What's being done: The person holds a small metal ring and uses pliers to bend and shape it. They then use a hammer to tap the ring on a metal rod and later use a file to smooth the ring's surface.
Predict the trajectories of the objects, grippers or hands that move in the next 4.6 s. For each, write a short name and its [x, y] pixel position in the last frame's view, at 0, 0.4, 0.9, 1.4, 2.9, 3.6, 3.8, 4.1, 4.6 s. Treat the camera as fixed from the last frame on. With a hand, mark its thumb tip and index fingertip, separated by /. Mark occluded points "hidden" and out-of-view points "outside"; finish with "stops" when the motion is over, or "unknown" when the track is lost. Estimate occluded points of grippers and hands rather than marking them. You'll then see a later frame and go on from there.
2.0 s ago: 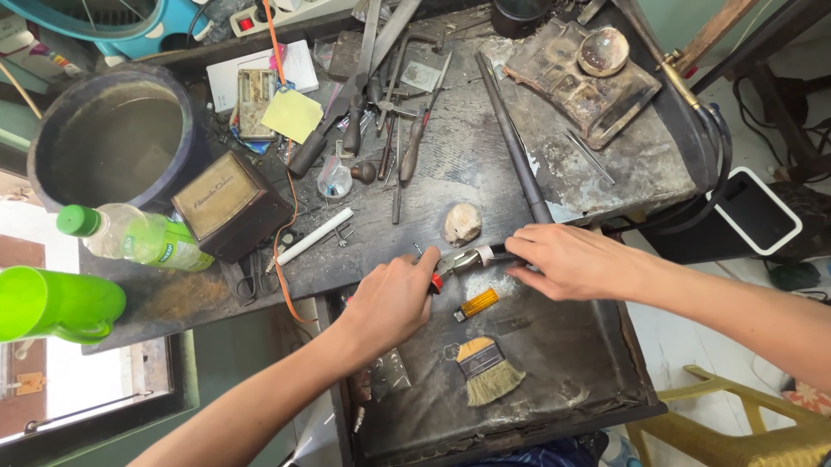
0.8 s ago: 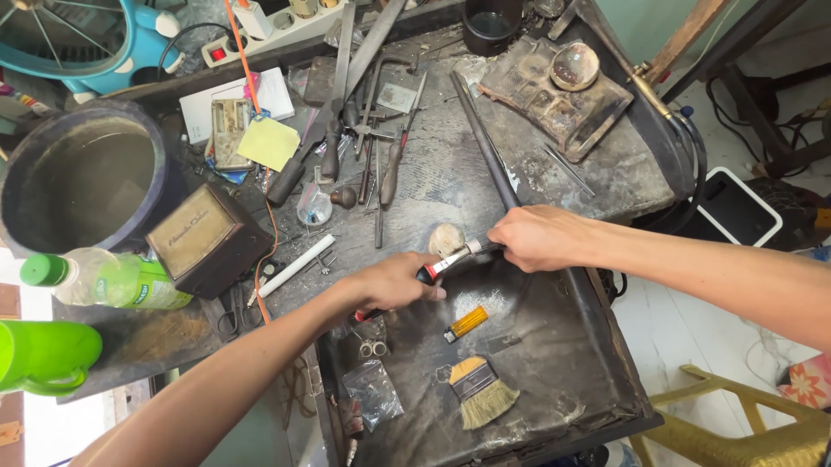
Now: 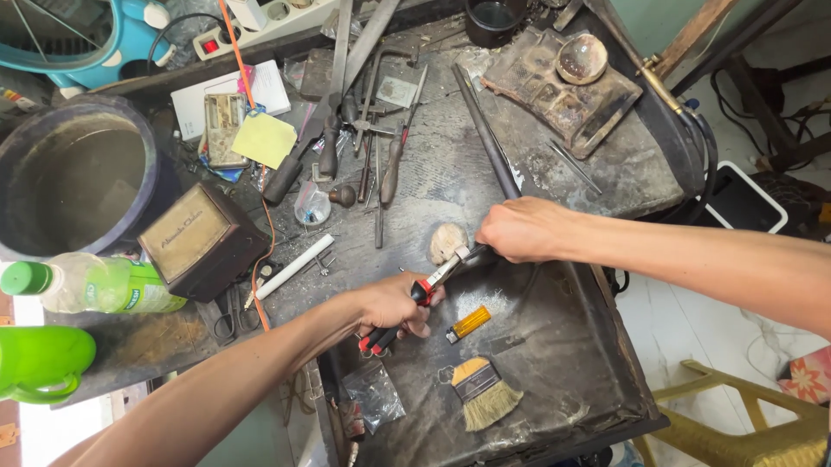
small silver ring: [464, 253] [462, 253] [460, 253] [449, 260] [471, 283] [471, 300] [473, 310] stops
red and black combination pliers: [418, 296] [418, 296] [422, 299] [415, 314] [435, 333] [439, 337] [440, 344] stops
small pliers with thin red handles: [480, 252] [476, 250] [474, 248] [522, 228] [506, 279] [507, 291] [507, 297] stops
left hand: [429, 331]/[435, 306] [432, 337]/[437, 309] [443, 343]/[444, 312] [434, 360]/[435, 326] [464, 365]/[468, 325] [467, 348]/[471, 311] [470, 359]/[476, 326] [467, 371]/[476, 340] [470, 364]/[477, 324]
right hand: [501, 247]/[510, 247] [494, 230]/[502, 237] [485, 226]/[490, 228] [511, 243]/[523, 257] [468, 295]/[467, 277] [460, 319]/[480, 294] [459, 333]/[481, 307] [464, 324]/[456, 299] [457, 326]/[471, 304]

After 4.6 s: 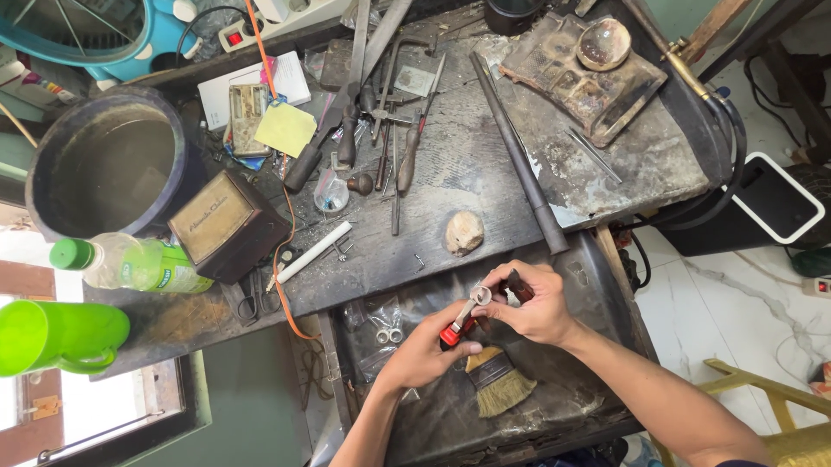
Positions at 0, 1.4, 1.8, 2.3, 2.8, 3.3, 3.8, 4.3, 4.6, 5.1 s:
small silver ring: [482, 296] [475, 269] [483, 282] [480, 284] [487, 304] [462, 314] [485, 338] [491, 367] [491, 358] [495, 336]
red and black combination pliers: [453, 330] [468, 330] [475, 340] [462, 327] [465, 337] [432, 330] [425, 327] [430, 339] [432, 336] [433, 318]
small pliers with thin red handles: [517, 285] [499, 291] [502, 300] [498, 302] [508, 318] [523, 290] [543, 353] [535, 367] [534, 362] [528, 339]
left hand: [484, 348]/[491, 309] [454, 315]/[498, 326] [462, 334]/[506, 332] [469, 339]/[480, 335] [480, 371]/[466, 331] [468, 346]/[449, 314] [419, 302]/[421, 301] [409, 282]/[412, 310] [408, 266]/[413, 304] [398, 260]/[413, 286]
right hand: [471, 310]/[485, 289] [486, 292]/[488, 309] [490, 300]/[477, 306] [486, 303]/[489, 322] [493, 320]/[480, 312] [525, 302]/[510, 284] [534, 353]/[543, 394] [527, 385]/[531, 413] [522, 386]/[537, 407] [519, 396]/[554, 369]

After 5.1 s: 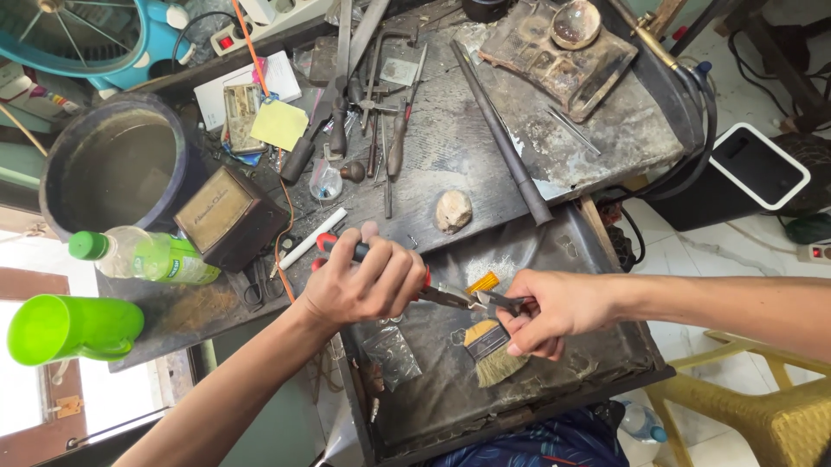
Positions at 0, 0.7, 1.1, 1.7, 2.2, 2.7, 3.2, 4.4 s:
small silver ring: [479, 301] [487, 296] [453, 279] [470, 308] [486, 266] [486, 257] [479, 261] [460, 284]
red and black combination pliers: [418, 284] [427, 282] [415, 295] [442, 311] [387, 258] [367, 227] [356, 237] [356, 237]
small pliers with thin red handles: [513, 305] [524, 300] [535, 267] [501, 291] [515, 260] [519, 250] [510, 256] [557, 275]
left hand: [383, 234]/[401, 259] [407, 252]/[405, 255] [417, 291]/[416, 290] [455, 306]/[457, 308] [402, 271]/[394, 247] [390, 242]/[367, 212] [431, 259]/[411, 233] [468, 298]/[458, 279]
right hand: [507, 358]/[537, 330] [520, 351]/[539, 334] [505, 316]/[500, 288] [455, 314]/[460, 295] [480, 269]/[479, 256] [479, 264]/[484, 249] [477, 264]/[476, 251] [485, 302]/[454, 254]

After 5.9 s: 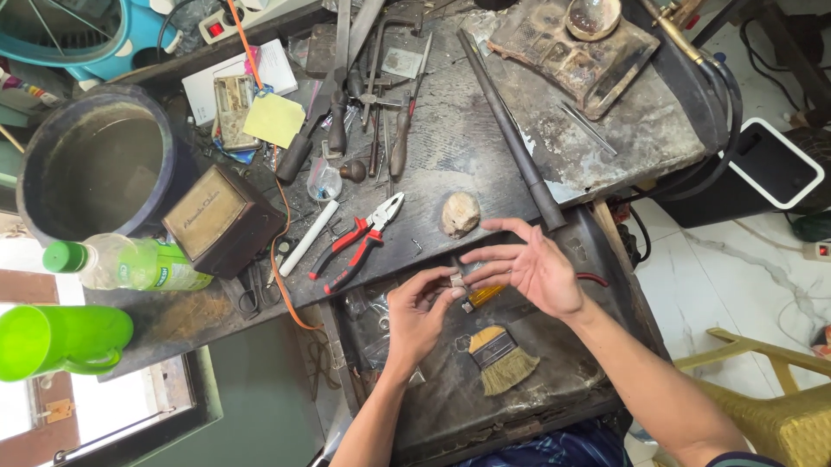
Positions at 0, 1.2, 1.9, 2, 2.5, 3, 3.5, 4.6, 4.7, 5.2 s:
left hand: [463, 288]/[455, 267] [459, 285]/[453, 263] [460, 284]/[454, 263] [461, 285]/[454, 262] [461, 285]/[454, 260] [459, 283]/[453, 257] [460, 283]/[454, 263] [443, 271]/[449, 263] [443, 272]/[449, 261] [454, 283]/[452, 260]
right hand: [540, 230]/[487, 226] [470, 278]/[467, 270] [468, 279]/[465, 273] [468, 278]/[465, 273] [468, 277]/[464, 267] [468, 279]/[464, 263] [468, 277]/[462, 270] [474, 269]/[480, 282] [473, 269]/[480, 285] [495, 275]/[483, 267]

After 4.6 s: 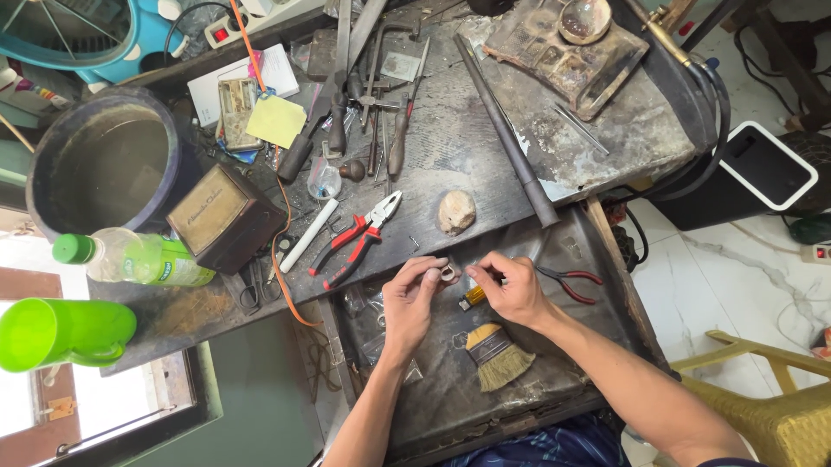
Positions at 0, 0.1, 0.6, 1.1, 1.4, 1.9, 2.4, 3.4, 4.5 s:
small silver ring: [447, 272] [447, 272] [452, 273] [445, 273] [447, 272] [440, 269] [419, 271] [398, 263] [441, 287]
tapered steel ring mandrel: [505, 130] [505, 130] [505, 130] [505, 130] [505, 130] [505, 125] [510, 146] [491, 342] [457, 332]
left hand: [440, 268]/[446, 260] [440, 269]/[446, 259] [451, 280]/[448, 257] [444, 280]/[440, 265] [446, 279]/[440, 262] [434, 273]/[436, 253] [405, 267]/[417, 260] [389, 266]/[390, 246] [430, 288]/[458, 297]
right hand: [471, 267]/[477, 279] [470, 267]/[477, 282] [491, 272]/[479, 265] [497, 267]/[475, 266] [496, 269]/[474, 267] [524, 198]/[537, 166] [532, 219]/[542, 247] [531, 397]/[545, 403] [465, 397]/[476, 411]

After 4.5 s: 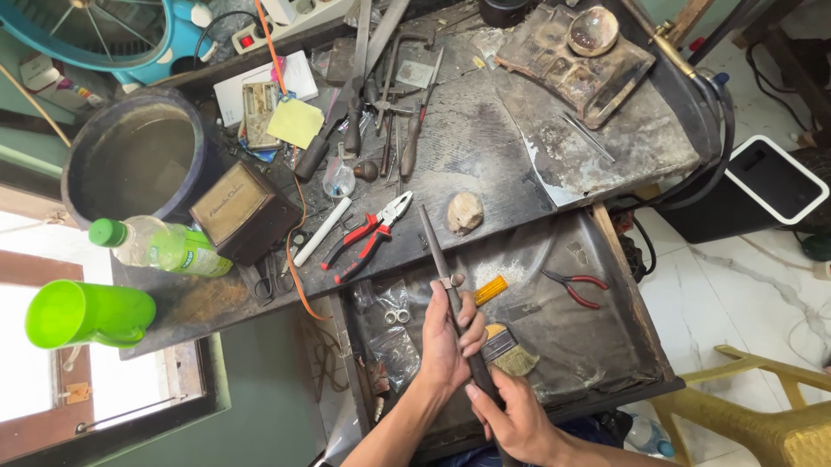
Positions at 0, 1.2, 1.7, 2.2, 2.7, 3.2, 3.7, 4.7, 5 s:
small silver ring: [448, 282] [403, 290] [410, 286] [411, 284] [418, 279] [428, 284] stops
tapered steel ring mandrel: [462, 324] [418, 330] [422, 326] [425, 328] [432, 324] [441, 330] stops
small metal hammer: [386, 149] [386, 149] [386, 149] [397, 143] [472, 254] [473, 298] [479, 301] [572, 303] [526, 295]
jeweler's saw with wooden handle: [399, 109] [398, 101] [456, 98] stops
left hand: [437, 282]/[464, 292] [391, 293]/[417, 290] [396, 287]/[420, 286] [398, 285]/[424, 283] [404, 280]/[431, 278] [413, 283]/[440, 282] stops
right hand: [469, 389]/[478, 404] [409, 135]/[409, 124] [470, 120]/[472, 103] [393, 122]/[406, 129] [486, 265]/[480, 266] [513, 319]/[504, 322] [516, 321]/[517, 321] [534, 315]/[520, 316] [509, 326]/[513, 341]

